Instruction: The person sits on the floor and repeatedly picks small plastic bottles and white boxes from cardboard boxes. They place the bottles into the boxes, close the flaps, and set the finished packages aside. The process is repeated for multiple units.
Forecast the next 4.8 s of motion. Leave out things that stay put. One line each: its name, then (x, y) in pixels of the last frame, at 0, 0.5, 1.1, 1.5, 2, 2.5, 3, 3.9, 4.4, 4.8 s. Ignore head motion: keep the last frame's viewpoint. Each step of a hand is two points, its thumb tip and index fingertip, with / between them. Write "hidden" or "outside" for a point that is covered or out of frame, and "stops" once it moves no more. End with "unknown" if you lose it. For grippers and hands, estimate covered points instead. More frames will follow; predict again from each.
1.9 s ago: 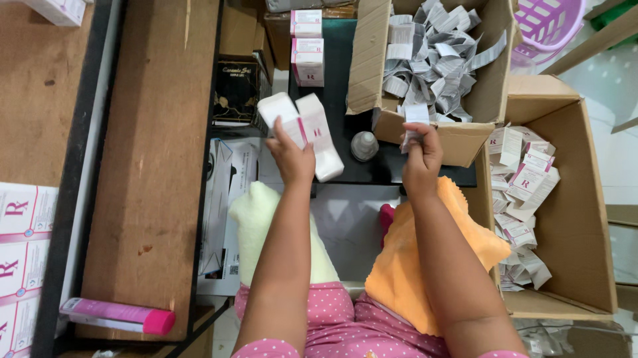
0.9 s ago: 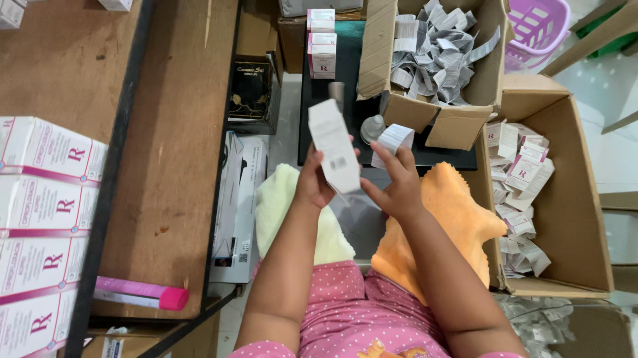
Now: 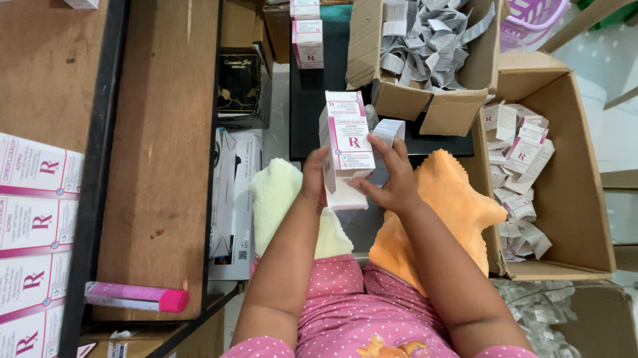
white and pink medicine box: (348, 146) (333, 135) (353, 142) (351, 142) (344, 140) (353, 142) (327, 135) (324, 92) stops
folded paper leaflet: (388, 134) (393, 140) (399, 139) (409, 142) (414, 142) (416, 139) (422, 136) (396, 143) (399, 150) (405, 141)
left hand: (323, 149)/(352, 144) (305, 145)/(346, 138) (331, 159)/(351, 135) (329, 158)/(350, 141) (324, 160)/(342, 139) (336, 167)/(345, 140) (326, 157)/(307, 135) (333, 135)/(304, 118) (373, 150)/(342, 118) (367, 138)/(353, 121)
right hand: (355, 181)/(373, 138) (348, 199)/(377, 145) (349, 181)/(386, 141) (355, 181)/(394, 143) (365, 173)/(403, 140) (368, 173)/(406, 135) (368, 160)/(414, 129) (403, 144)/(405, 136) (405, 145)/(413, 140) (418, 135)/(419, 135)

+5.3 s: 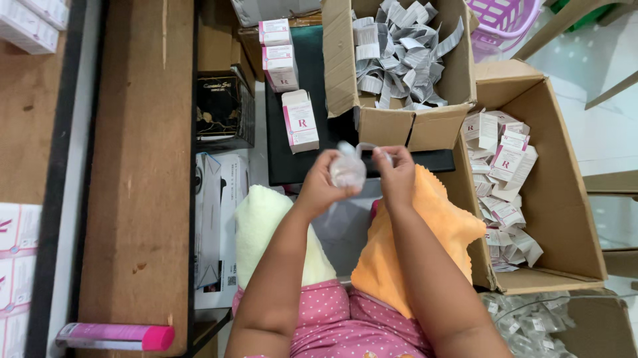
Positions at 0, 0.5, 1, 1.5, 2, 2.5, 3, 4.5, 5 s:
folded paper leaflet: (373, 152) (362, 164) (357, 166) (365, 152) (354, 158) (351, 157) (350, 155) (313, 145) hidden
small clear plastic bottle: (347, 168) (348, 168) (347, 165) (360, 159) (347, 165) (339, 166) (341, 164) (276, 153) (256, 149)
left hand: (356, 188)/(346, 155) (355, 185)/(343, 154) (357, 173)/(340, 150) (363, 171)/(363, 155) (302, 135)/(265, 130) (319, 161)/(274, 140) (333, 183)/(308, 141) (320, 156)/(295, 124) (316, 153)/(298, 123)
right hand: (377, 151)/(380, 152) (371, 159)/(364, 165) (373, 152)/(356, 163) (370, 155)/(364, 156) (352, 170)/(376, 144) (348, 169)/(370, 143) (349, 164)/(370, 140) (317, 146)/(327, 136) (303, 144)/(316, 109)

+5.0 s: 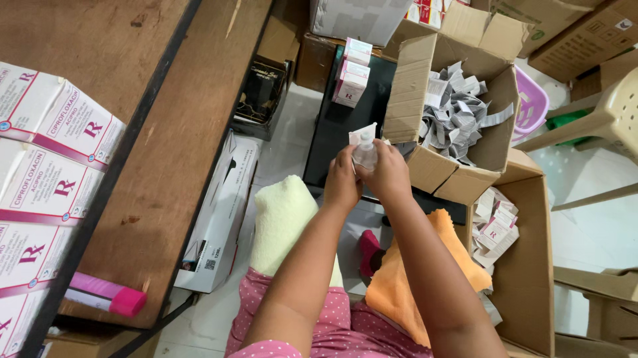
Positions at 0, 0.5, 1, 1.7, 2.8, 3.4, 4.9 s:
white and pink medicine box: (362, 151) (364, 157) (369, 159) (369, 160) (363, 166) (363, 167) (316, 110)
left hand: (359, 177)/(354, 146) (360, 176)/(354, 148) (362, 180)/(360, 149) (362, 175)/(352, 149) (360, 178)/(347, 149) (354, 174)/(353, 157) (367, 175)/(361, 167)
right hand: (356, 165)/(375, 138) (360, 172)/(382, 149) (362, 180)/(376, 163) (356, 182)/(359, 169) (368, 181)/(369, 167) (363, 187)/(367, 174) (449, 237)/(450, 232)

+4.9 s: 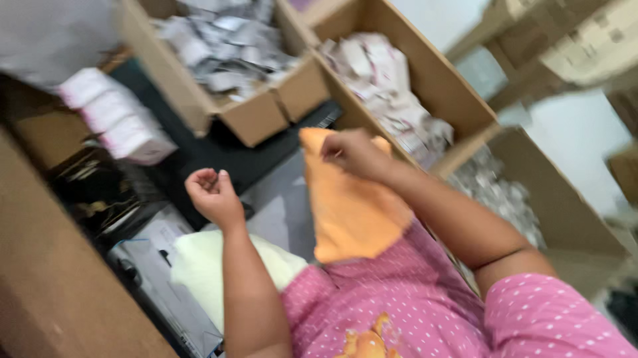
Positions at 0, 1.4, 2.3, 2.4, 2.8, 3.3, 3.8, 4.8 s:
small clear plastic bottle: hidden hidden (466, 193) (470, 176) (446, 146) (434, 135) (443, 151) (202, 212)
white and pink medicine box: hidden hidden hidden hidden hidden (398, 147) (455, 120) (238, 182)
left hand: (222, 172)/(208, 173) (450, 199)/(442, 191) (465, 203)/(448, 175) (473, 207)/(460, 167) (456, 163)/(437, 140) (447, 150)/(425, 129) (463, 165)/(426, 140) (217, 198)/(179, 212)
right hand: (325, 158)/(321, 154) (431, 183)/(442, 174) (464, 192)/(468, 187) (472, 186)/(474, 180) (416, 129)/(413, 127) (405, 137)/(403, 138) (463, 136)/(467, 141) (261, 181)/(261, 162)

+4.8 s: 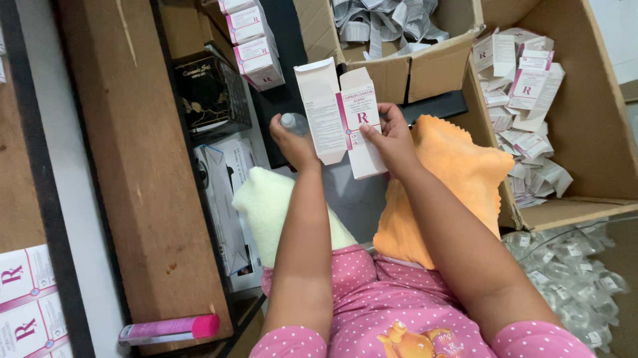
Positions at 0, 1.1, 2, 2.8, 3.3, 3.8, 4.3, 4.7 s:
white and pink medicine box: (341, 116) (355, 140) (363, 167) (363, 173) (349, 155) (359, 138) (361, 144) (363, 150)
left hand: (311, 121)/(276, 115) (331, 145)/(322, 112) (370, 160)/(354, 141) (371, 162)/(341, 124) (327, 128)/(350, 132) (329, 127)/(353, 133) (337, 129)/(361, 139) (337, 125)/(353, 137)
right hand: (362, 126)/(370, 109) (376, 139)/(371, 114) (387, 130)/(376, 133) (376, 139)/(373, 136) (372, 145)/(364, 113) (376, 136)/(371, 116) (384, 132)/(376, 126) (375, 139)/(373, 124)

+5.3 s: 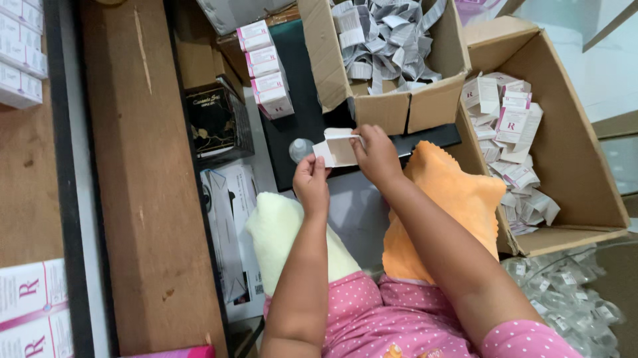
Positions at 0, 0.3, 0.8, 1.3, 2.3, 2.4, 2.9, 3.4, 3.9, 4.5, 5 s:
small clear plastic bottle: (301, 150) (301, 150) (301, 150) (301, 150) (375, 195) (382, 199) (368, 187) (353, 178) (366, 160) (367, 162) (381, 162)
white and pink medicine box: (339, 149) (339, 131) (335, 108) (338, 118) stops
folded paper leaflet: hidden hidden hidden (429, 82) (377, 170) (381, 173) (380, 182) (345, 176) (368, 164) (360, 161) (371, 163)
left hand: (320, 154)/(320, 150) (322, 151)/(317, 152) (328, 143)/(327, 136) (314, 151)/(281, 142) (383, 207)/(354, 171) (386, 209)/(357, 171) (380, 198)/(352, 167) (366, 177)/(330, 169) (361, 182)/(342, 167) (366, 183)/(356, 174) (317, 136)/(288, 135)
right hand: (351, 137)/(355, 131) (355, 123)/(378, 99) (390, 62)/(391, 46) (445, 85)/(466, 75) (373, 163)/(361, 143) (372, 162)/(361, 142) (376, 152)/(370, 153) (351, 182)/(358, 157) (371, 164)/(366, 149) (359, 169)/(359, 158) (368, 174)/(373, 155)

